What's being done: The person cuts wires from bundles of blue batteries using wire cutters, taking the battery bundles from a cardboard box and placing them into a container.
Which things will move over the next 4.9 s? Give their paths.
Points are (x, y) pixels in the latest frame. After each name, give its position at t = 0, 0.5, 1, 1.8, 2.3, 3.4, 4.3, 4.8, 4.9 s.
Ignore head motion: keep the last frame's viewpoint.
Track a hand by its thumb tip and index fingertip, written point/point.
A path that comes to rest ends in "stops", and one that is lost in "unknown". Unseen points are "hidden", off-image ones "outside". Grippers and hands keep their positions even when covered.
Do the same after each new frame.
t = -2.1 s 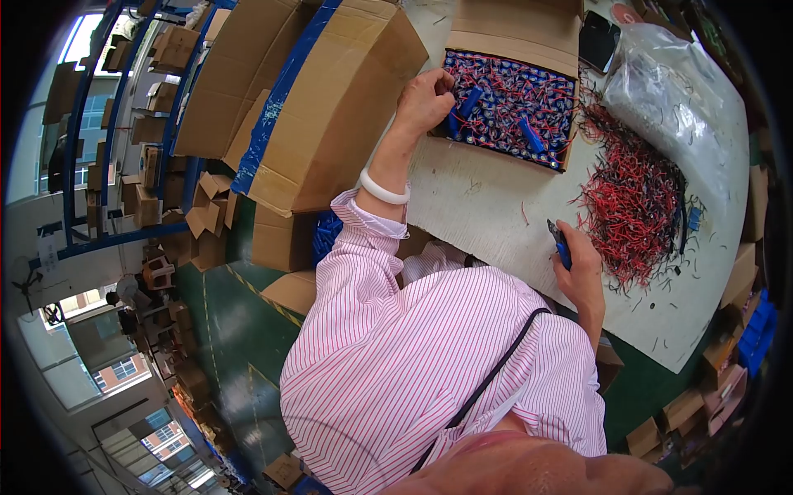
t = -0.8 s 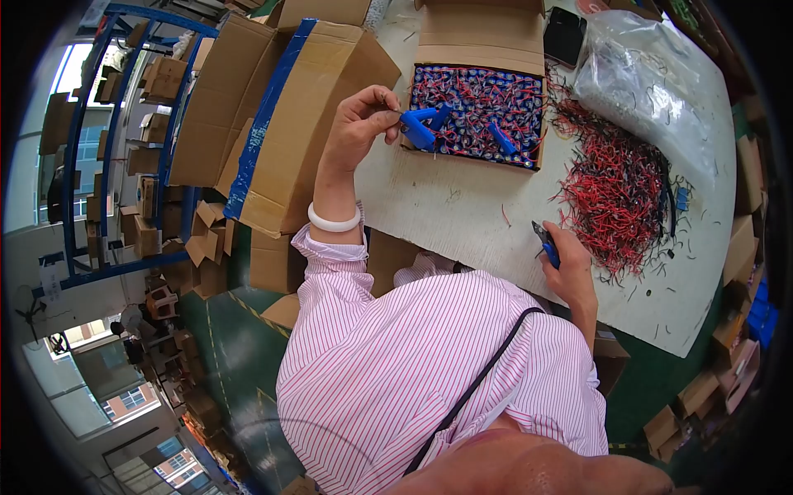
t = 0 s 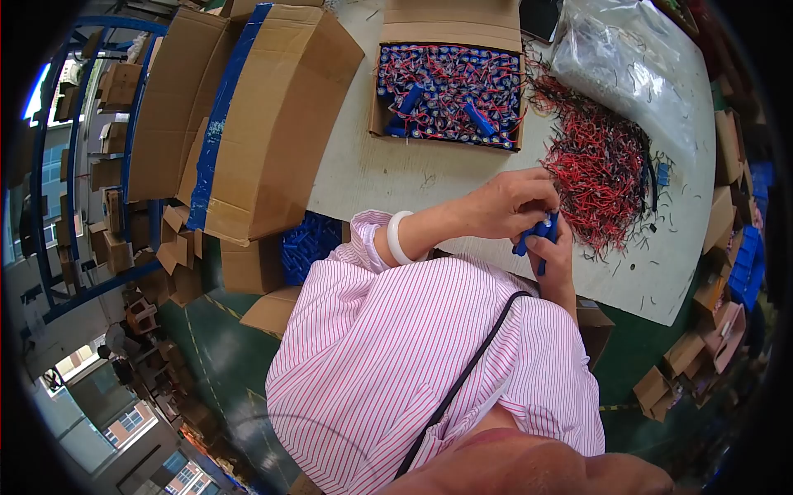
blue-handled wire cutters: (551, 230) (566, 184) (475, 126) (577, 190) (578, 201) (618, 202) (581, 229) stops
bundle of blue wired batteries: (532, 235) (548, 178) (541, 181) (530, 186) (542, 189) (549, 217) (544, 191) stops
single blue battery: (478, 119) (478, 119) (511, 140) (560, 178) (556, 192) hidden hidden hidden hidden
left hand: (541, 217)/(553, 209) (551, 176)/(568, 181) (555, 189)/(562, 191) (545, 187)/(552, 178) (554, 199)/(562, 187) (556, 239)/(560, 226) (557, 206)/(561, 195) stops
right hand: (531, 241)/(531, 206) (557, 193)/(575, 158) (476, 132)/(473, 97) (559, 194)/(583, 161) (563, 202)/(583, 176) (599, 196)/(613, 179) (586, 239)/(592, 205) stops

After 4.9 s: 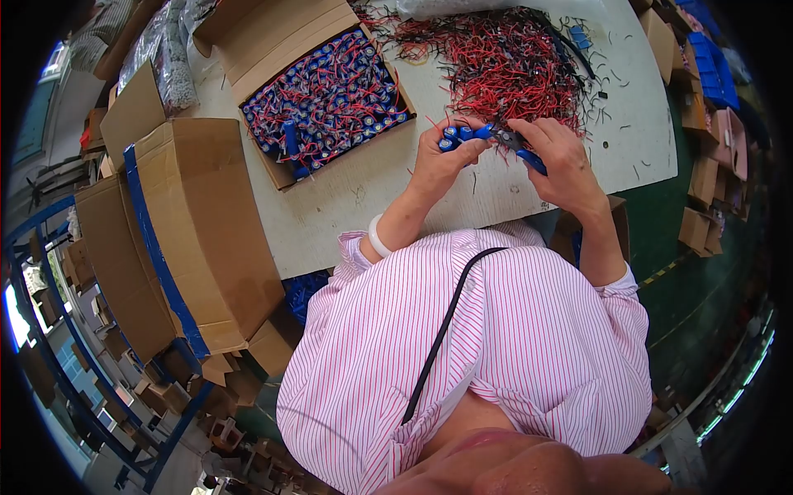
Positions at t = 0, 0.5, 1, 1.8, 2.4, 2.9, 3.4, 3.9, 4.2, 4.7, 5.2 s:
blue-handled wire cutters: (522, 150) (521, 151) (505, 146) (510, 116) (518, 116) (513, 106) (516, 144) (516, 144) (512, 151) (516, 141) (512, 143)
bundle of blue wired batteries: (461, 137) (463, 139) (458, 132) (473, 149) (470, 149) (466, 137) (460, 138) (462, 139) (448, 135) (450, 130) (457, 135)
left hand: (482, 143)/(483, 128) (486, 147)/(483, 132) (475, 136)/(472, 125) (492, 168)/(492, 154) (488, 149)/(486, 142) (489, 148)/(478, 129) (480, 143)/(475, 124) (482, 145)/(478, 130) (469, 139)/(469, 123) (470, 131)/(475, 115) (480, 139)/(479, 120)
right hand: (533, 157)/(517, 123) (534, 155)/(516, 125) (512, 155)/(499, 127) (493, 131)/(482, 96) (498, 132)/(491, 94) (494, 114)/(493, 80) (517, 152)/(509, 116) (531, 148)/(508, 116) (507, 180)/(486, 149) (525, 147)/(510, 109) (525, 146)/(505, 110)

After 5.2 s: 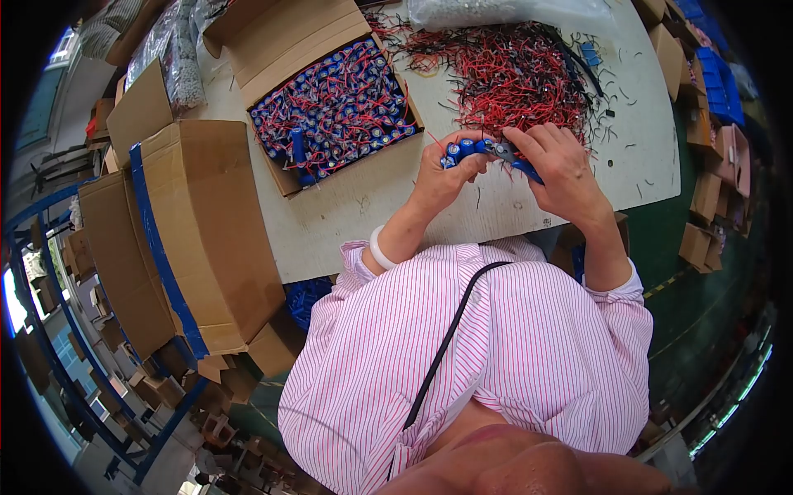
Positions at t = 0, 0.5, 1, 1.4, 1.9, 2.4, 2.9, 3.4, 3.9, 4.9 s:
blue-handled wire cutters: (518, 162) (512, 166) (516, 144) (524, 133) (522, 144) (519, 147) (547, 141) (513, 158) stops
bundle of blue wired batteries: (465, 151) (468, 153) (470, 156) (480, 154) (477, 160) (483, 159) (456, 146) (459, 145) (469, 154) (444, 140)
left hand: (486, 156)/(487, 137) (488, 159)/(492, 144) (489, 167)/(491, 147) (487, 170)/(490, 153) (490, 162)/(487, 152) (501, 167)/(485, 148) (473, 144)/(476, 132) (474, 145)/(475, 132) (481, 154)/(481, 136) (461, 137)/(463, 125)
right hand: (531, 164)/(513, 128) (523, 171)/(505, 147) (503, 153)/(496, 114) (504, 133)/(508, 98) (503, 147)/(507, 112) (506, 143)/(504, 113) (532, 145)/(530, 115) (519, 165)/(507, 131) stops

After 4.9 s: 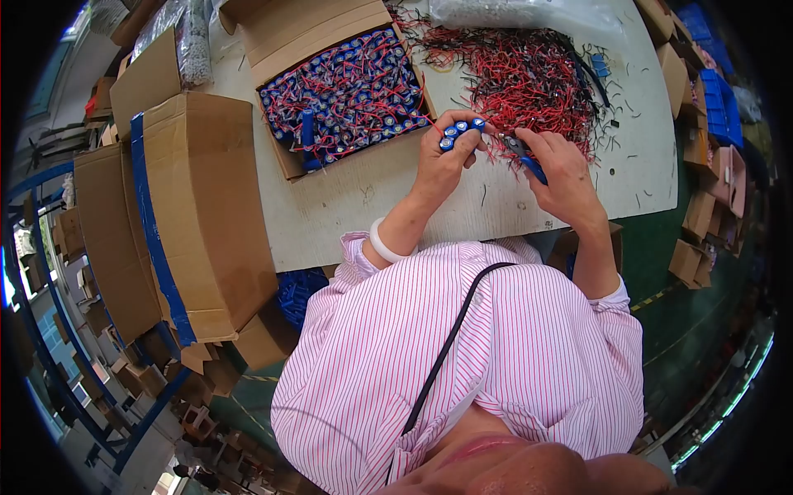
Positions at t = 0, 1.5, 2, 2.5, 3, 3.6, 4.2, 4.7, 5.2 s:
blue-handled wire cutters: (527, 160) (519, 159) (513, 158) (517, 143) (510, 132) (532, 147) (571, 135) (534, 165) (534, 171)
bundle of blue wired batteries: (458, 134) (478, 147) (473, 142) (477, 149) (485, 155) (493, 185) (488, 155) stops
left hand: (476, 131)/(478, 120) (486, 144)/(484, 128) (478, 140)/(473, 126) (500, 163)/(493, 140) (493, 164)/(493, 143) (493, 187)/(511, 176) (504, 164)/(496, 151) (501, 157)/(494, 141) (495, 156)/(495, 141)
right hand: (531, 169)/(524, 133) (529, 167)/(521, 136) (521, 169)/(510, 142) (505, 149)/(500, 111) (499, 138)/(492, 104) (518, 161)/(499, 123) (546, 141)/(551, 112) (540, 170)/(532, 133) (526, 185)/(517, 153)

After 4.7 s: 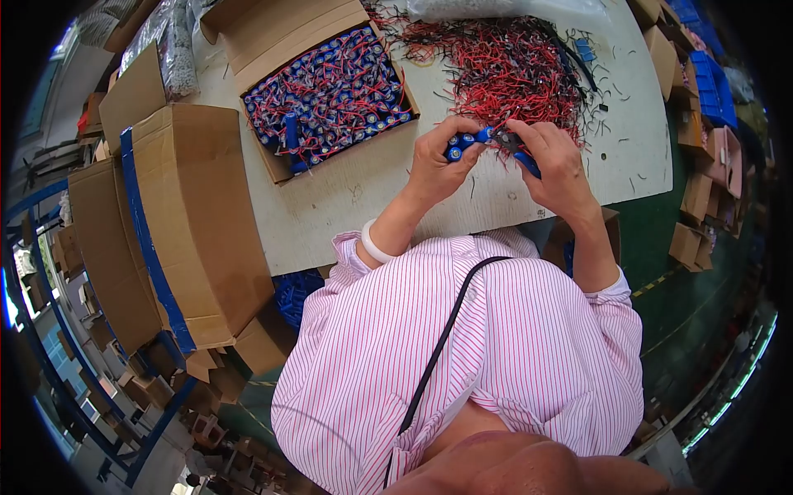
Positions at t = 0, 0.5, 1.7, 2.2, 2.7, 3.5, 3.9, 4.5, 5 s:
blue-handled wire cutters: (520, 153) (521, 159) (518, 153) (511, 152) (494, 164) (484, 184) (496, 200) (487, 185) (488, 175)
bundle of blue wired batteries: (466, 142) (469, 146) (467, 142) (466, 141) (372, 224) hidden hidden hidden hidden
left hand: (485, 147)/(477, 131) (480, 147)/(478, 131) (478, 147)/(475, 130) (476, 146)/(474, 131) (389, 226)/(391, 210) (295, 308)/(301, 287) outside unknown
right hand: (527, 158)/(516, 121) (514, 174)/(502, 142) (526, 156)/(513, 124) (519, 160)/(504, 134) (498, 174)/(474, 147) (489, 193)/(465, 169) (500, 212)/(487, 184) (493, 198)/(480, 168) (495, 188)/(479, 156)

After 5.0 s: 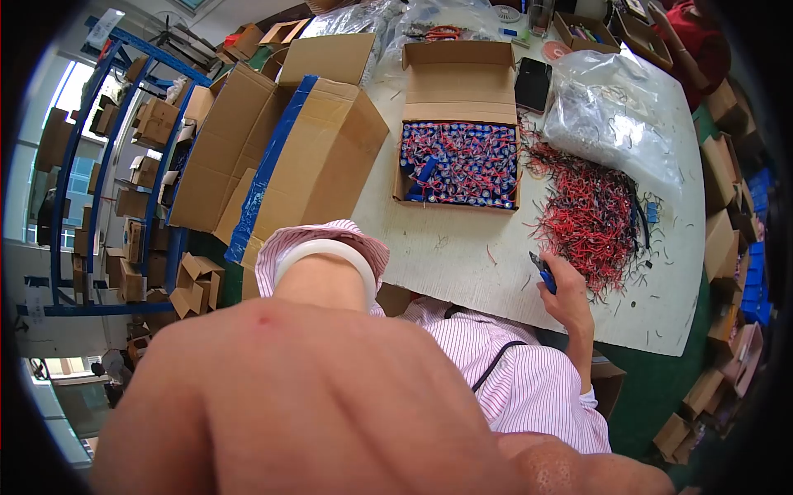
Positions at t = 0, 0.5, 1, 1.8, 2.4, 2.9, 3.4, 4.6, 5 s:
single blue battery: (428, 170) (428, 170) (428, 170) (428, 170) (428, 170) (428, 170) (429, 166) (425, 185) hidden
left hand: outside outside outside outside (453, 404)/(527, 388) (403, 193)/(404, 184) (419, 174)/(419, 169) (436, 195)/(429, 173) (432, 189)/(431, 178)

